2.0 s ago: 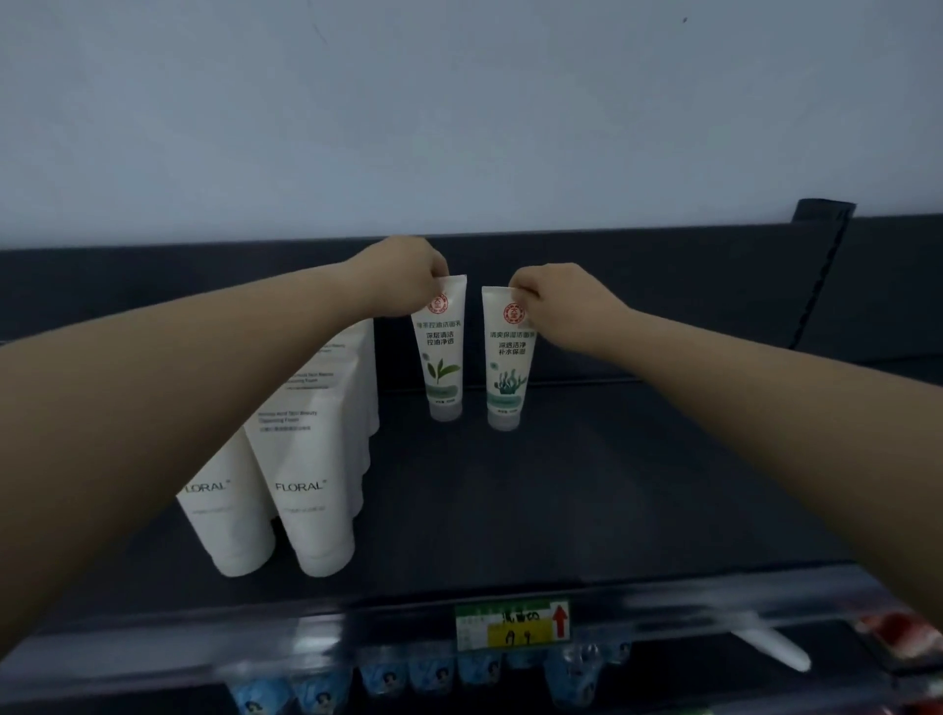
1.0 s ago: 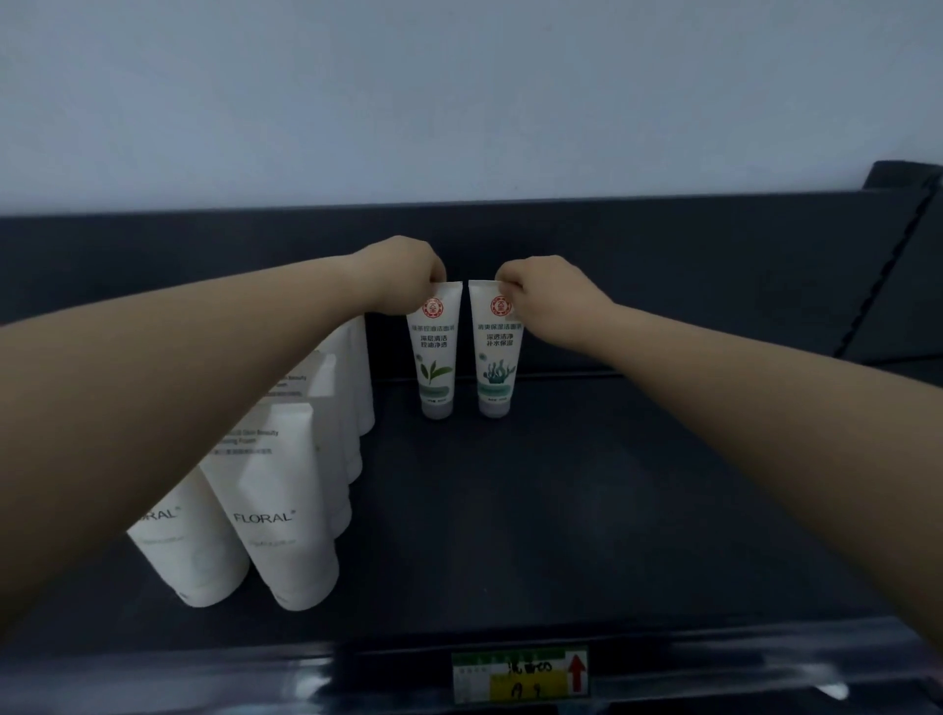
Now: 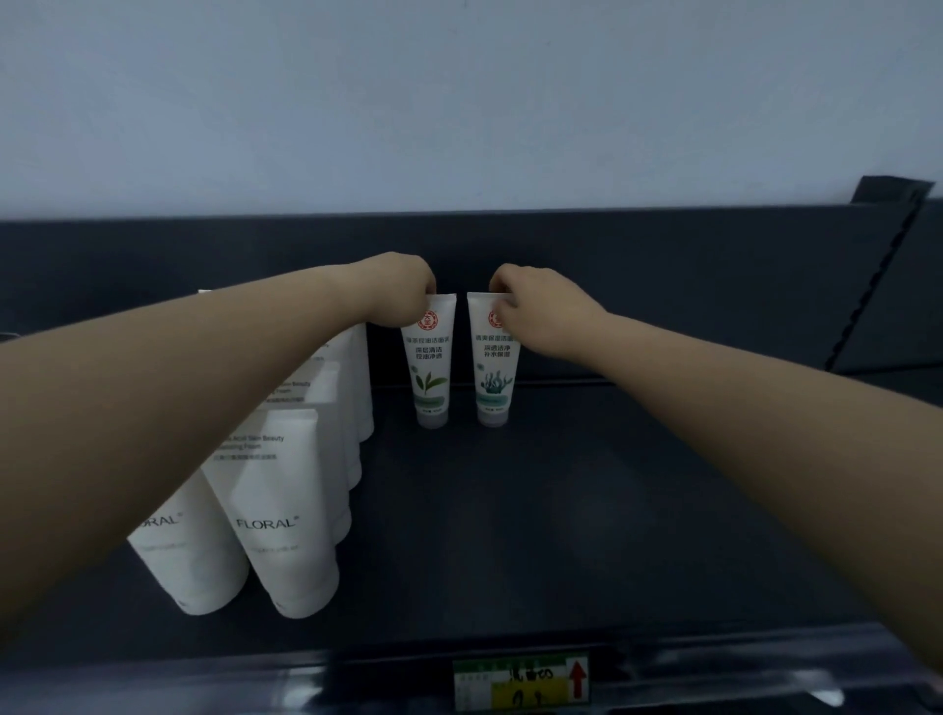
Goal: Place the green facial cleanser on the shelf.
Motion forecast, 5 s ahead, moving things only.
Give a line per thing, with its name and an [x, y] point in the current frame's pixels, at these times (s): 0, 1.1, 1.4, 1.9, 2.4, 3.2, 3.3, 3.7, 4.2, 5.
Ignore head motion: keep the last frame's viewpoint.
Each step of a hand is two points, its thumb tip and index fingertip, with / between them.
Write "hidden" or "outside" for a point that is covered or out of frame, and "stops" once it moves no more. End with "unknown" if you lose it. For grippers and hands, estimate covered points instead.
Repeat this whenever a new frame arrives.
white cleanser tube with teal seaweed print: [494, 360] [547, 393] stops
left hand: [416, 298]/[423, 304] [449, 325]/[430, 272] [417, 393]/[378, 300] outside outside outside outside outside outside outside
right hand: [498, 298]/[493, 295] [462, 334]/[465, 262] [428, 404]/[421, 307] outside outside outside outside outside outside outside

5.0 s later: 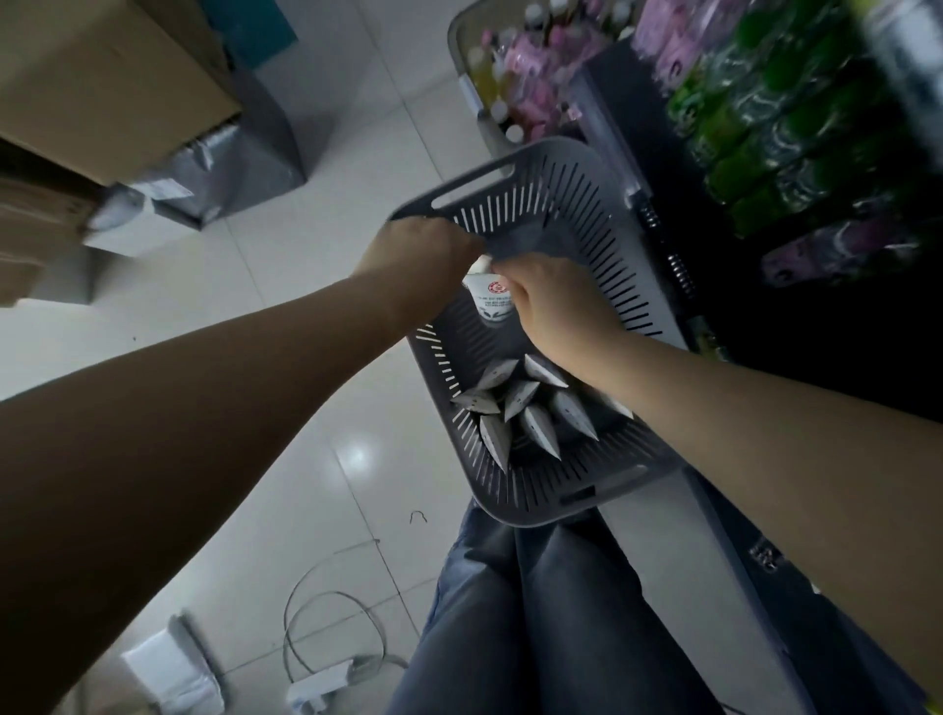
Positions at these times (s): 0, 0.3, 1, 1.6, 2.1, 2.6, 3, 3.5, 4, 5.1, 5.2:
white cleanser tube with green leaf print: [480, 267] [485, 251] [922, 75] hidden hidden hidden hidden hidden hidden hidden hidden
white cleanser tube with green leaf print: [491, 298] [523, 279] outside hidden hidden hidden hidden hidden hidden hidden hidden
left hand: [450, 252]/[480, 236] [465, 212]/[492, 185] unknown
right hand: [508, 268]/[489, 256] [554, 240]/[542, 250] unknown

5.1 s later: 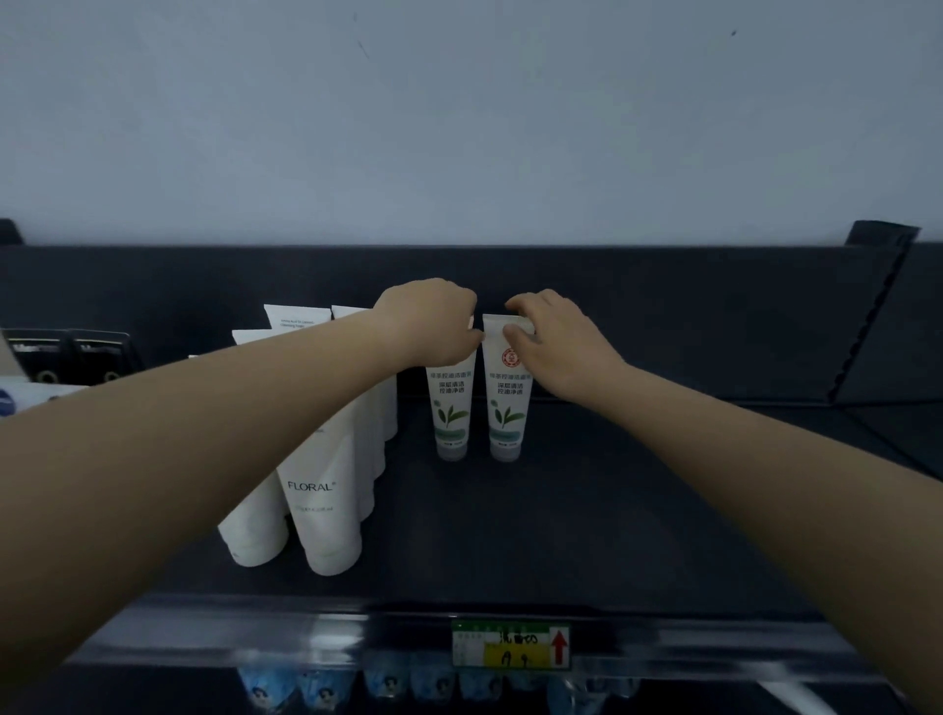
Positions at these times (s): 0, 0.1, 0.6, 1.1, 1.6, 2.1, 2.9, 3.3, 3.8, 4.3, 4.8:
left hand: [480, 325]/[462, 314] [484, 327]/[467, 306] [484, 353]/[474, 309] [408, 485]/[384, 391] outside/[73, 713] outside outside outside outside outside outside
right hand: [507, 322]/[507, 299] [501, 326]/[507, 290] [494, 365]/[501, 300] [448, 472]/[449, 382] outside/[154, 630] outside outside outside outside outside outside

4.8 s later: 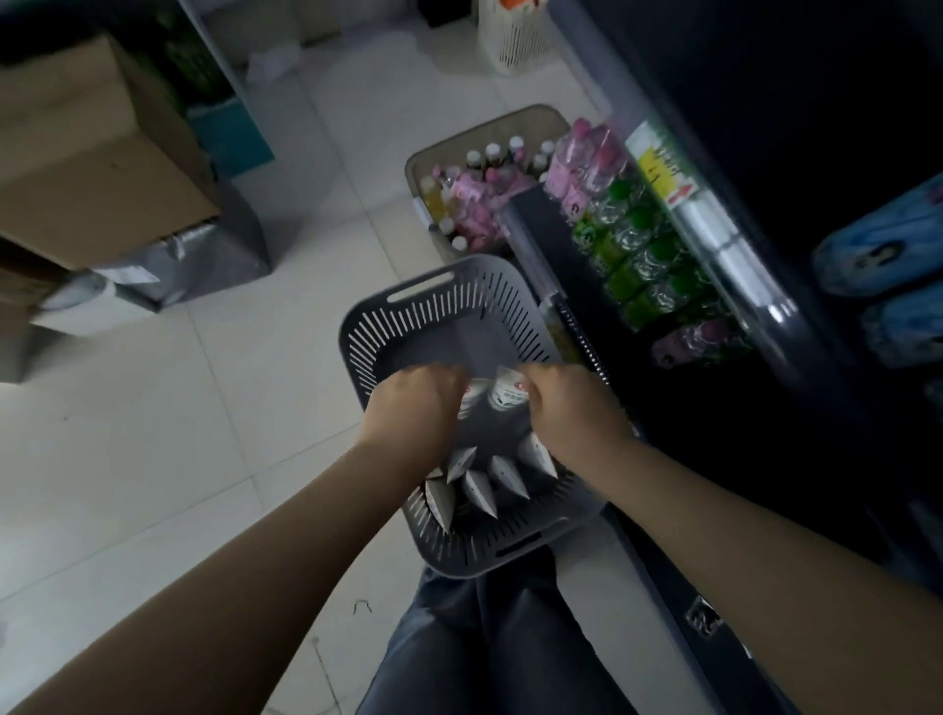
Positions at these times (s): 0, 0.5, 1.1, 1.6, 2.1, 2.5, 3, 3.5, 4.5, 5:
white cleanser tube with green leaf print: [471, 397] [531, 356] outside hidden hidden hidden hidden hidden hidden hidden
white cleanser tube with green leaf print: [508, 389] [638, 376] outside hidden hidden hidden hidden hidden hidden hidden
left hand: [441, 397]/[458, 381] [502, 327]/[532, 304] outside unknown
right hand: [531, 379]/[519, 380] [694, 341]/[688, 360] outside unknown

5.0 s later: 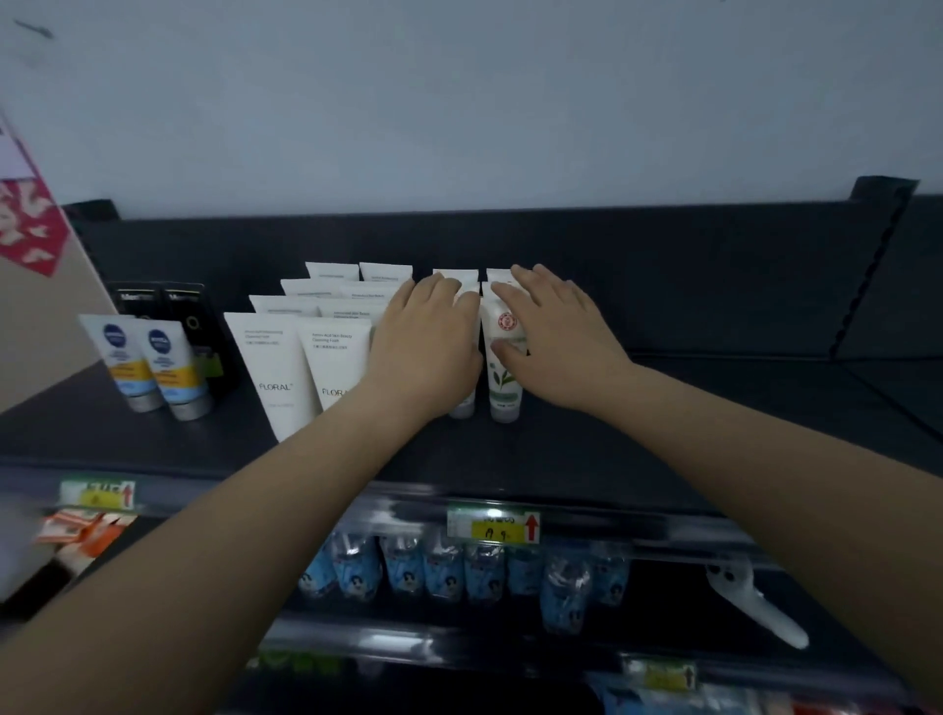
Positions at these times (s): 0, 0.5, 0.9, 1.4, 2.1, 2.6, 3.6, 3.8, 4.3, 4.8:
left hand: [468, 338]/[464, 306] [455, 460]/[434, 409] [314, 650]/[283, 584] outside outside outside outside outside outside outside
right hand: [494, 337]/[496, 277] [488, 453]/[480, 373] [352, 629]/[331, 536] outside outside outside outside outside outside outside

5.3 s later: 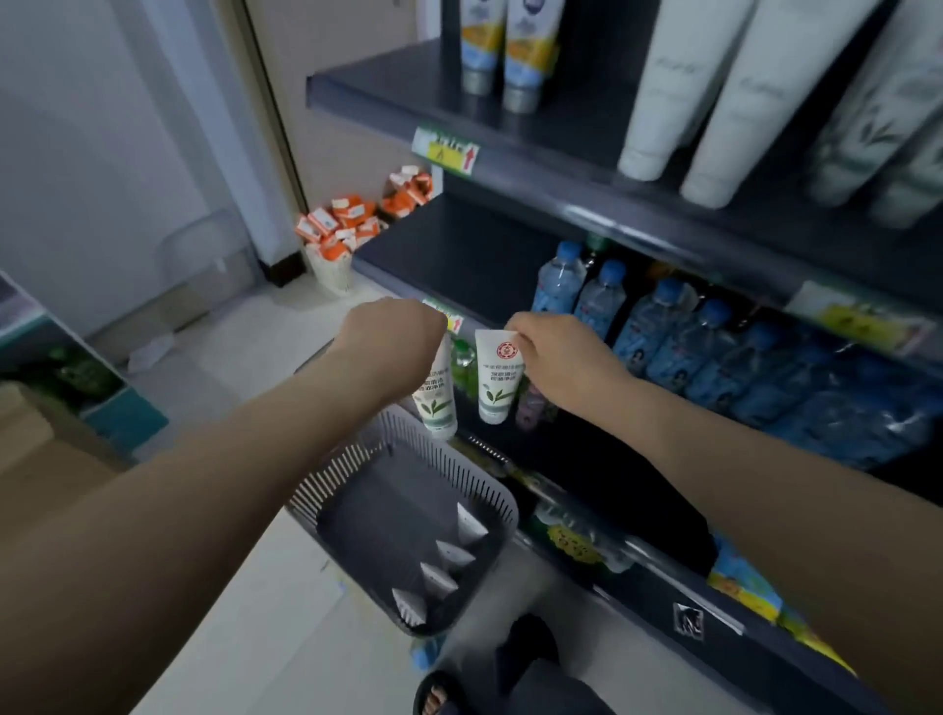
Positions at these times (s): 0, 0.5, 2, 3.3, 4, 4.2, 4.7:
white cleanser tube with green leaf print: [436, 388] [588, 335] outside [925, 120] outside stops
white cleanser tube with green leaf print: [498, 376] [653, 330] outside outside outside stops
left hand: [404, 328]/[426, 321] [576, 259]/[588, 266] outside outside outside outside [729, 305]/[745, 228]
right hand: [519, 330]/[510, 341] [704, 265]/[681, 282] outside outside outside outside [777, 298]/[777, 209]

